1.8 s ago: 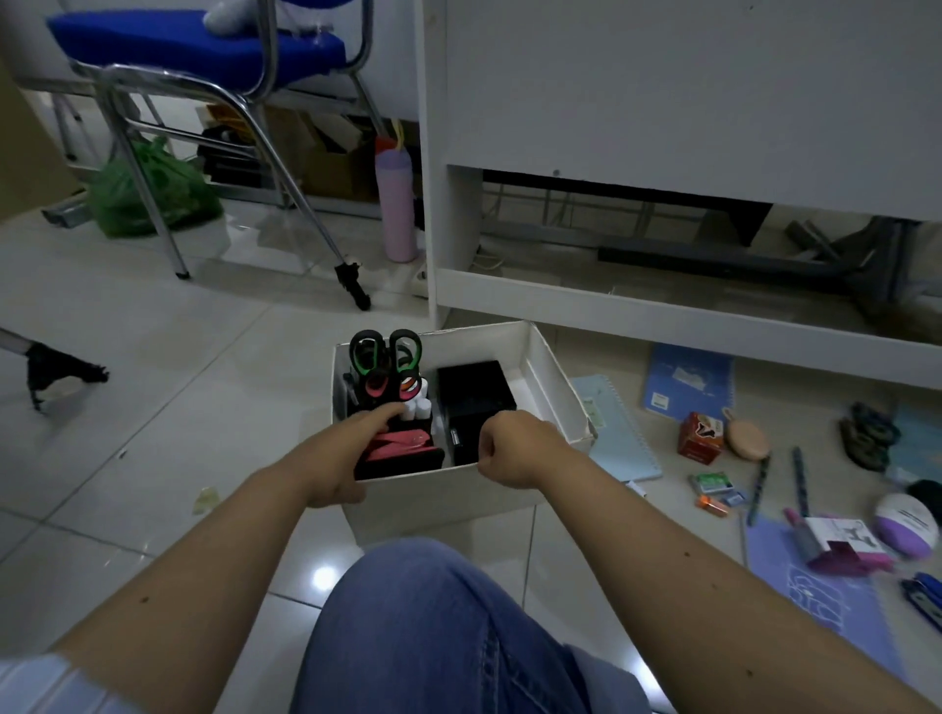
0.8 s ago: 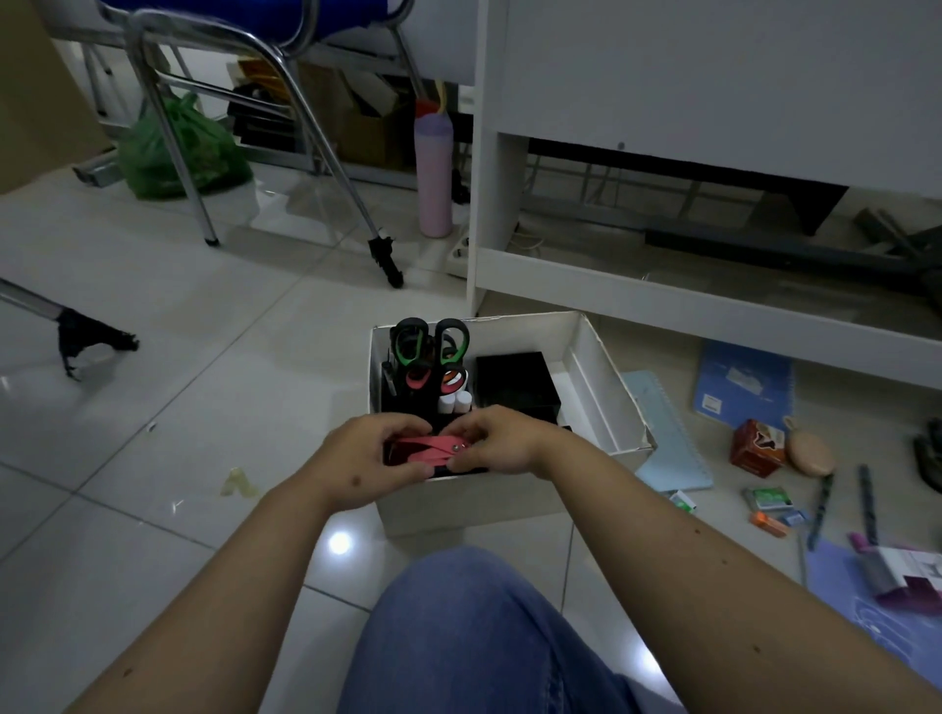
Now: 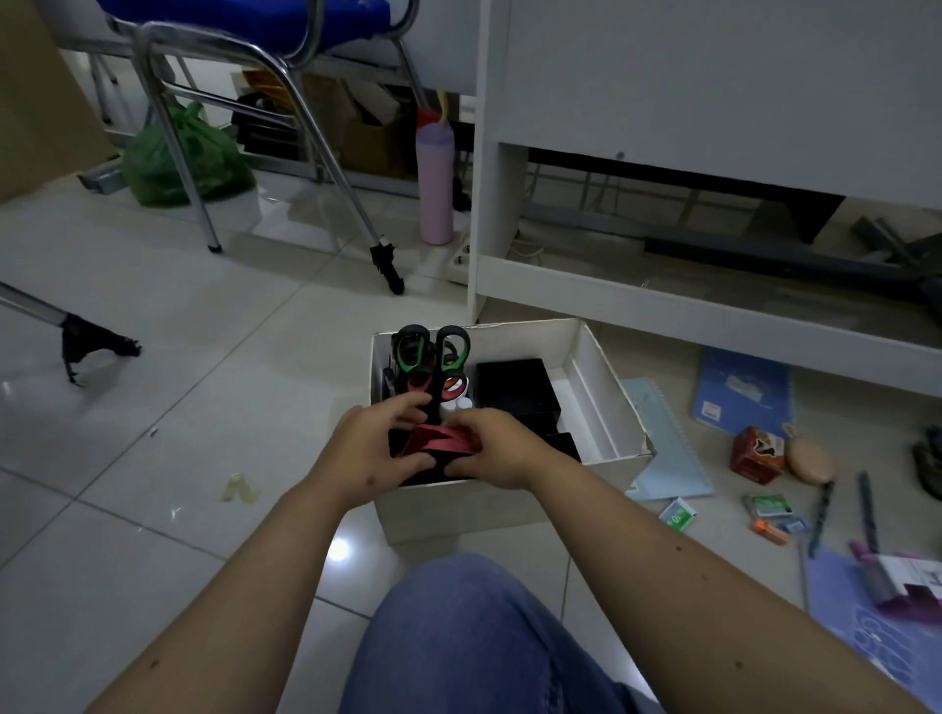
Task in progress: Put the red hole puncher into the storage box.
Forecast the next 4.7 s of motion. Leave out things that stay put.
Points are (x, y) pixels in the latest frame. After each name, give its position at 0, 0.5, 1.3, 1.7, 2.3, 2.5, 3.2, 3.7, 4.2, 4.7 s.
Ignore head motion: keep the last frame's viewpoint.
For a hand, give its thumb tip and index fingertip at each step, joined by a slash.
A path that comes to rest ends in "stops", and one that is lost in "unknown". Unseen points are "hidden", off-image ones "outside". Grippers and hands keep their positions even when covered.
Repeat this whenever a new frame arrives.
red hole puncher: (440, 440) (437, 437) (434, 447) (432, 437) (450, 418) (456, 395) (450, 422) (422, 434) (431, 458) (431, 465)
left hand: (435, 465)/(429, 396) (446, 474)/(421, 430) (439, 468)/(421, 429) (417, 461)/(409, 422) (413, 430)/(399, 413) (423, 403)/(409, 426) (453, 433)/(456, 393) (400, 442)/(425, 409) (401, 442)/(424, 431) (415, 456)/(420, 428)
right hand: (442, 468)/(435, 431) (454, 452)/(443, 402) (458, 440)/(465, 434) (446, 453)/(440, 418) (446, 432)/(457, 415) (454, 416)/(473, 400) (448, 425)/(442, 415) (439, 446)/(442, 425) (444, 471)/(453, 419) (456, 456)/(458, 452)

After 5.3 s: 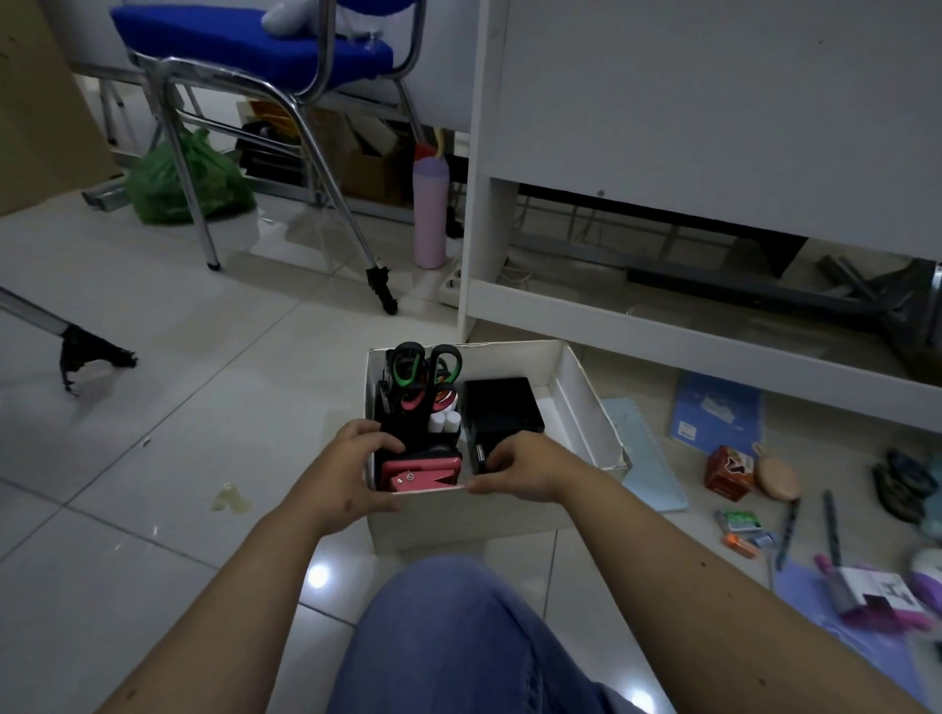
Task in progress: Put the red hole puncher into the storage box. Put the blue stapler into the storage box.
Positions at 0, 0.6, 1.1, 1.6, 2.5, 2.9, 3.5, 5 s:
light blue stapler: hidden hidden outside outside outside outside outside (486, 350)
left hand: (399, 505)/(405, 445) (394, 472)/(398, 425) (491, 470)/(481, 414) (839, 565)/(828, 515) outside outside outside (520, 424)/(495, 404)
right hand: (462, 484)/(490, 478) (516, 472)/(509, 476) (605, 471)/(589, 457) (834, 560)/(825, 527) outside outside outside (484, 358)/(488, 333)

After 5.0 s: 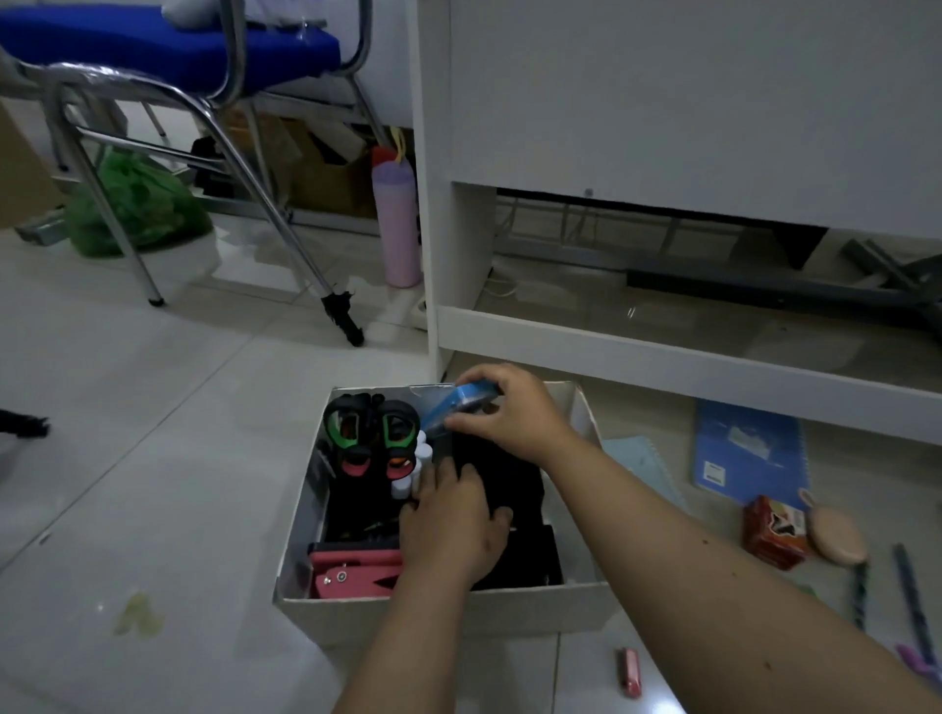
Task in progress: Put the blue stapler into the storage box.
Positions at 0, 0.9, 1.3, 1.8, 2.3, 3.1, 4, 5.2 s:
light blue stapler: (456, 400) (454, 400) (442, 417) stops
dark blue stapler: outside outside outside outside outside outside outside (614, 448)
left hand: (502, 500)/(470, 471) (572, 554)/(520, 484) (524, 482)/(490, 445) (519, 486)/(472, 436) (631, 505)/(612, 449) outside outside (582, 522)/(607, 455)
right hand: (449, 419)/(455, 383) (459, 405)/(444, 360) (450, 424)/(429, 383) (466, 423)/(453, 395) (631, 461)/(624, 439) outside outside (612, 481)/(622, 389)

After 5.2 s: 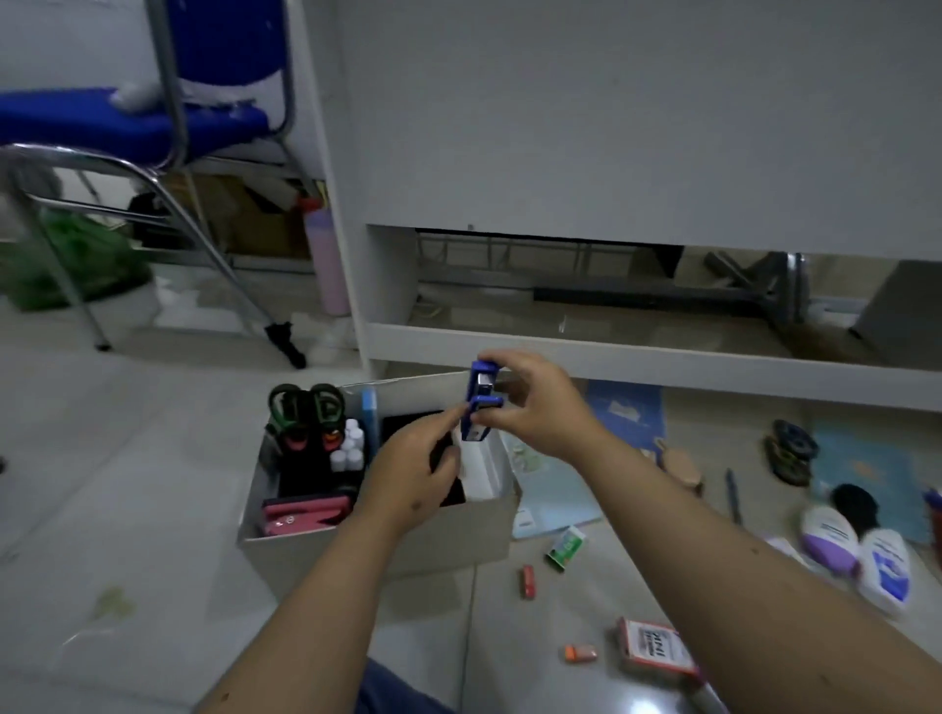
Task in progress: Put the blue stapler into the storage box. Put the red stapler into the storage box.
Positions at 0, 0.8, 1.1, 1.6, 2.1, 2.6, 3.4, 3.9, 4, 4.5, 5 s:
dark blue stapler: (480, 399) (387, 409) (382, 413) (376, 427) (376, 437) stops
left hand: (456, 446)/(472, 401) (398, 461)/(370, 417) (394, 457)/(356, 414) (391, 458)/(356, 420) (396, 465)/(362, 431) (411, 453)/(384, 417) (854, 560)/(858, 488) outside outside outside outside
right hand: (473, 416)/(479, 356) (382, 430)/(380, 387) (372, 432)/(375, 386) (369, 441)/(370, 403) (370, 449)/(374, 425) (405, 442)/(410, 399) (822, 531)/(829, 490) outside outside outside outside

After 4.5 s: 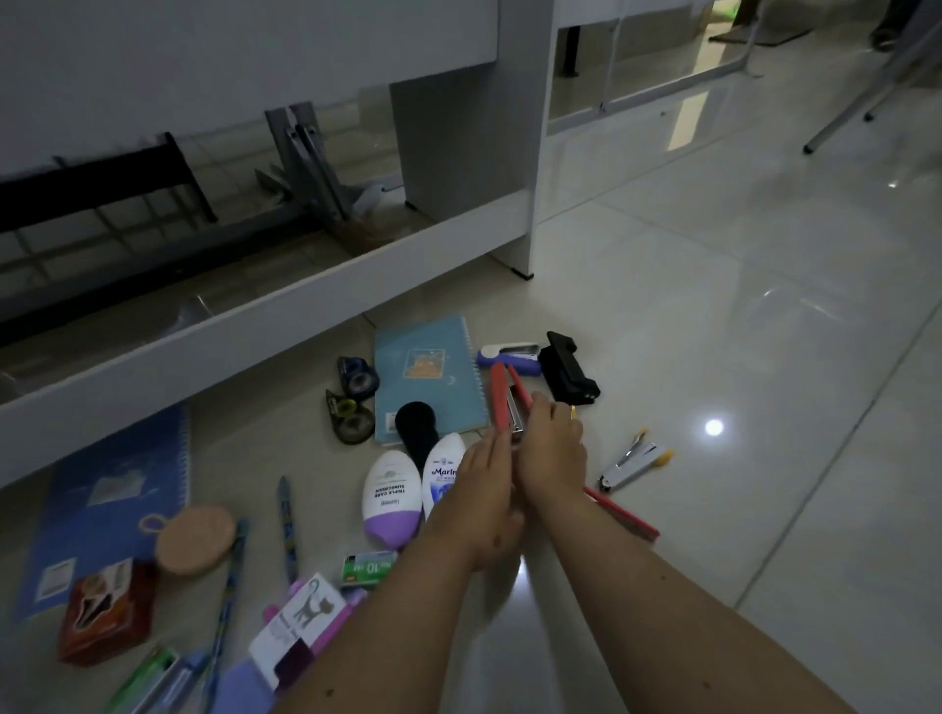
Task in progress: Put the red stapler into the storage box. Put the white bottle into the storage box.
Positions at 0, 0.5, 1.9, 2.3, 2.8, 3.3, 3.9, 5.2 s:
red stapler: (508, 399) (503, 418) hidden hidden hidden outside outside outside
left hand: (523, 500)/(512, 419) (504, 527)/(495, 446) unknown
right hand: (524, 426)/(537, 395) (520, 441)/(521, 427) unknown

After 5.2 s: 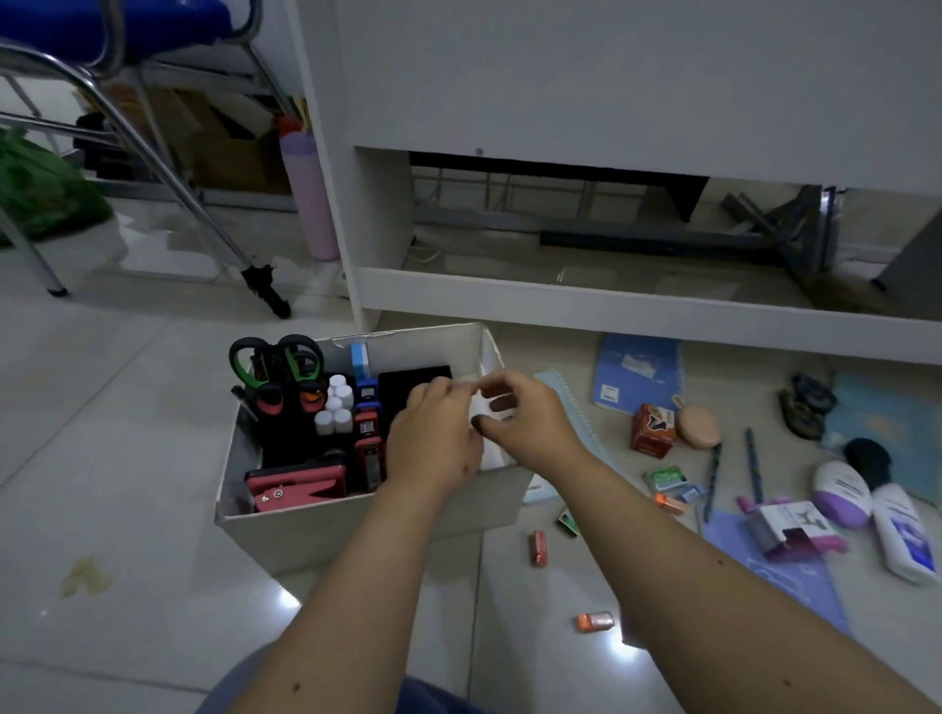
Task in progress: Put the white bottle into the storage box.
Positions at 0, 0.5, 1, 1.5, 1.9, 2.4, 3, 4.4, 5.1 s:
white bottle with blue label: (904, 531) (904, 531) (904, 531) (906, 519) (898, 493) (747, 428) (399, 420) (356, 462) (383, 475)
left hand: (469, 419)/(472, 374) (700, 479)/(704, 423) (867, 565)/(866, 515) (890, 550)/(889, 527) (906, 547)/(888, 483) (741, 485)/(755, 408) (359, 461)/(379, 425) (345, 443)/(353, 415) (650, 447)/(661, 407)
right hand: (472, 416)/(472, 387) (694, 466)/(694, 439) (875, 546)/(882, 530) (883, 544)/(906, 535) (867, 529)/(922, 483) (704, 461)/(727, 396) (380, 443)/(396, 373) (352, 472)/(357, 445) (640, 442)/(638, 426)

